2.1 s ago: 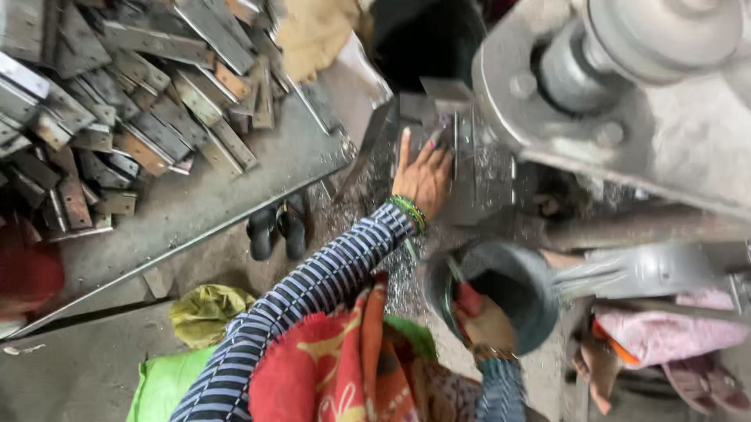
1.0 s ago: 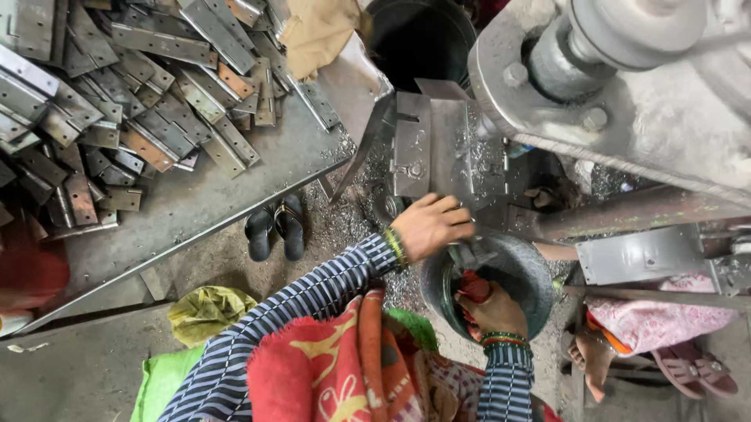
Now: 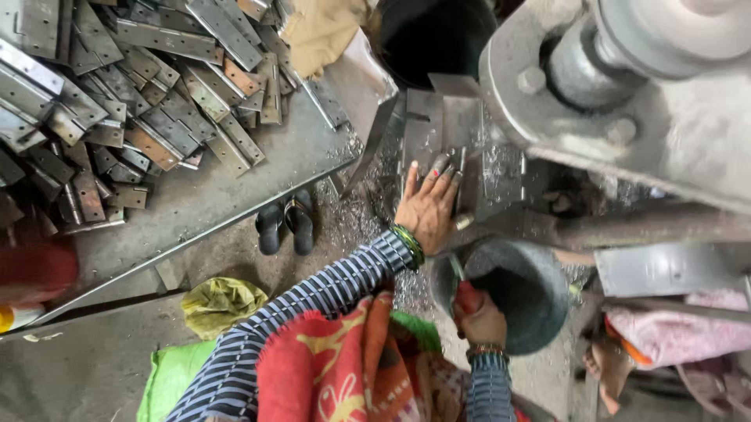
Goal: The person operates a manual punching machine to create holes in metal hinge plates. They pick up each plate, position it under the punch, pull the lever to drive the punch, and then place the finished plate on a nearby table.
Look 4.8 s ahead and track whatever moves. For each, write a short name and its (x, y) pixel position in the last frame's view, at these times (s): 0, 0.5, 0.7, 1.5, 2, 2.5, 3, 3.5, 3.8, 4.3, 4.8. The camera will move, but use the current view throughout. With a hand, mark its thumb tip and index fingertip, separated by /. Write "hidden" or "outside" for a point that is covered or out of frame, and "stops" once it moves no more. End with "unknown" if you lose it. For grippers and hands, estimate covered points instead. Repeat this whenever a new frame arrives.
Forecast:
lever with red cloth-wrapped handle: (467, 297) (467, 298) (474, 297) (469, 298) (481, 295) (497, 285) (495, 289) (484, 293) (483, 295) (490, 289) (475, 296)
dark steel hinge: (460, 176) (459, 159) (460, 162) (462, 127) (461, 126) (461, 126) (461, 126) (461, 126) (461, 126) (461, 126) (461, 113)
grey steel hinge: (235, 145) (235, 145) (235, 145) (235, 145) (235, 145) (235, 145) (230, 142) (241, 171) (426, 184) (447, 186) (454, 177)
left hand: (454, 218)/(452, 177) (455, 209)/(451, 166) (460, 209)/(456, 164) (446, 157)/(453, 131) (436, 232)/(442, 197) (263, 161)/(216, 133) (262, 176)/(242, 154) (251, 187)/(249, 159) (408, 205)/(438, 182) (456, 229)/(452, 188) (466, 231)/(455, 179)
right hand: (450, 303)/(466, 296) (453, 300)/(469, 295) (464, 306)/(477, 302) (458, 304)/(473, 298) (466, 305)/(488, 301) (469, 284)/(493, 280) (477, 300)/(505, 294) (467, 303)/(495, 295) (464, 305)/(494, 293) (471, 303)/(492, 299) (463, 302)/(476, 295)

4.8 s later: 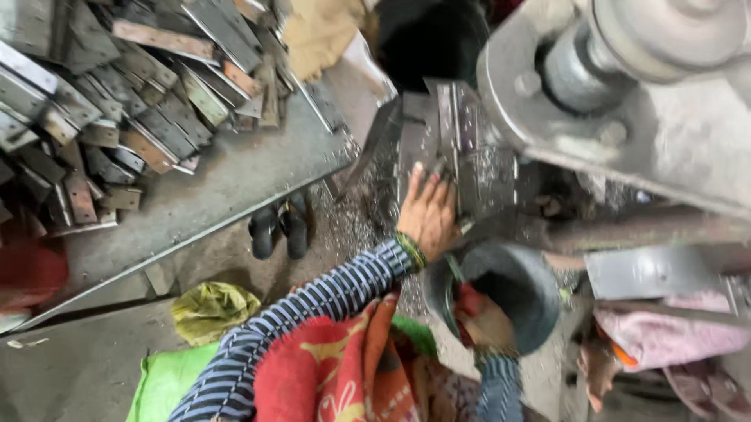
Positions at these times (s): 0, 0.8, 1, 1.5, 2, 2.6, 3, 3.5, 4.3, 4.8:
dark steel hinge: (455, 117) (454, 99) (449, 92) hidden hidden hidden hidden hidden hidden hidden
grey steel hinge: (448, 179) (452, 163) (452, 163) (455, 146) (455, 129) (456, 129) (455, 132) (484, 249) (454, 184) (453, 183)
left hand: (459, 234)/(449, 182) (449, 212)/(447, 170) (444, 204)/(446, 166) (454, 187)/(449, 156) (454, 174)/(447, 125) (458, 171)/(450, 129) (459, 171)/(452, 125) (455, 239)/(476, 228) (458, 228)/(447, 182) (443, 227)/(443, 185)
right hand: (457, 304)/(469, 297) (463, 315)/(479, 309) (445, 302)/(455, 302) (446, 300)/(461, 297) (449, 303)/(467, 299) (449, 303)/(461, 301) (457, 306)/(476, 303) (456, 304)/(482, 296) (463, 304)/(487, 304) (459, 311)/(476, 307)

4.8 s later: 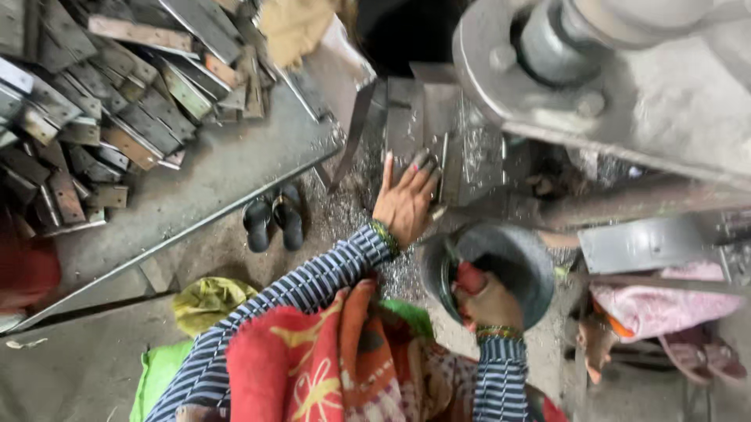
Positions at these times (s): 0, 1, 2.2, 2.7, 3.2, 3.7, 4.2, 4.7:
lever with red cloth-wrapped handle: (469, 278) (457, 283) (460, 283) (454, 282) hidden hidden hidden hidden
grey steel hinge: (442, 165) (442, 146) (444, 129) (443, 103) hidden hidden hidden hidden
long copper-tinted steel hinge: (141, 34) (141, 34) (141, 34) (141, 34) (141, 34) (141, 34) (232, 108) (220, 129)
shiny silver and copper hinge: (218, 73) (218, 73) (218, 73) (218, 73) (218, 73) (227, 73) (262, 114) (264, 149)
pale greenish steel hinge: (185, 94) (185, 94) (185, 94) (185, 94) (185, 94) (194, 94) (210, 116) (219, 127)
left hand: (436, 211)/(435, 169) (444, 190)/(436, 152) (437, 166)/(438, 131) (428, 154)/(435, 137) (444, 168)/(443, 143) (253, 110)/(224, 60) (242, 142)/(253, 115) (228, 144)/(244, 113)
right hand: (456, 294)/(473, 289) (444, 287)/(462, 281) (450, 289)/(466, 284) (442, 285)/(456, 282) unknown

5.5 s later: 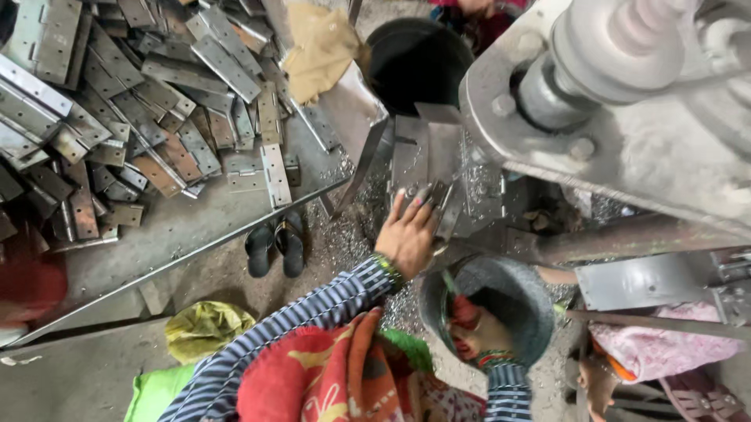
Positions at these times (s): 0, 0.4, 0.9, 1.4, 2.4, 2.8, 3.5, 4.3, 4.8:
lever with red cloth-wrapped handle: hidden (455, 315) (454, 313) (455, 314) (466, 310) (461, 312) (460, 313) (459, 312) (469, 308)
long copper-tinted steel hinge: (441, 209) (445, 196) (444, 179) (446, 164) (449, 171) (471, 257) (449, 201) (446, 199) (446, 207)
left hand: (437, 244)/(433, 211) (449, 239)/(436, 195) (436, 226)/(434, 181) (447, 199)/(442, 163) (455, 213)/(442, 165) (439, 242)/(464, 233) (430, 245)/(440, 198) (451, 254)/(448, 228) (452, 246)/(439, 200)

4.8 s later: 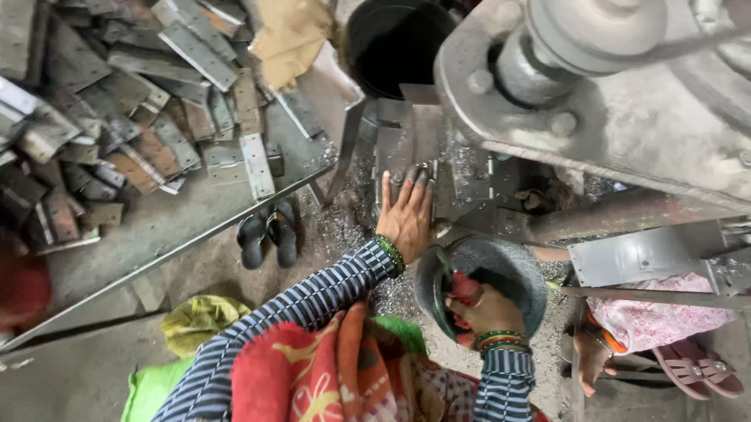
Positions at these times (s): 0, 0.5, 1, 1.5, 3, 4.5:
long copper-tinted steel hinge: (433, 191) (433, 185) (434, 180) (433, 162) (434, 92) hidden
left hand: (444, 229)/(429, 183) (441, 223)/(426, 177) (440, 222)/(429, 181) (437, 206)/(429, 168) (442, 179)/(442, 142) (265, 174)/(259, 159)
right hand: (452, 304)/(466, 306) (445, 303)/(464, 292) (440, 295)/(457, 293) (438, 295)/(455, 290) (448, 303)/(469, 295) (445, 302)/(467, 293)

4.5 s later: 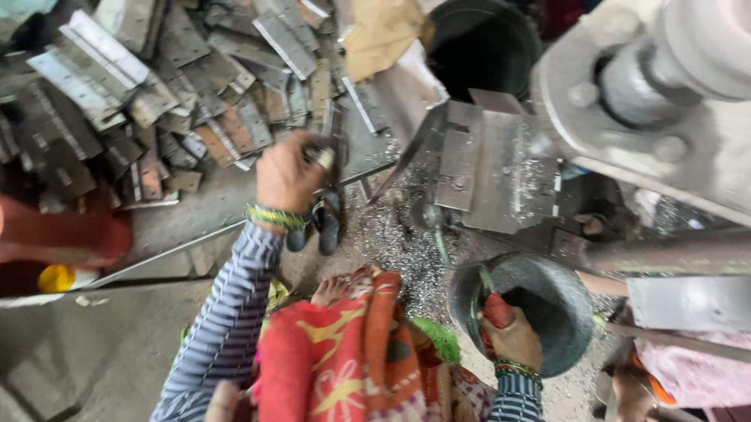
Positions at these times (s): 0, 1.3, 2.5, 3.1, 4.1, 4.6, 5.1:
shiny silver and copper hinge: (327, 147) (488, 191) (489, 175) (490, 168) (493, 157) (490, 139) (493, 234)
left hand: (327, 162)/(322, 146) (490, 231)/(483, 183) (476, 214)/(482, 176) (485, 209)/(485, 171) (497, 197)/(492, 157) (493, 185)/(487, 143) (460, 245)/(482, 226)
right hand: (480, 315)/(504, 311) (484, 308)/(501, 307) (486, 320)/(505, 319) (484, 318)/(505, 318) (477, 309)/(491, 309) (469, 314)/(487, 312) (479, 315)/(504, 312)

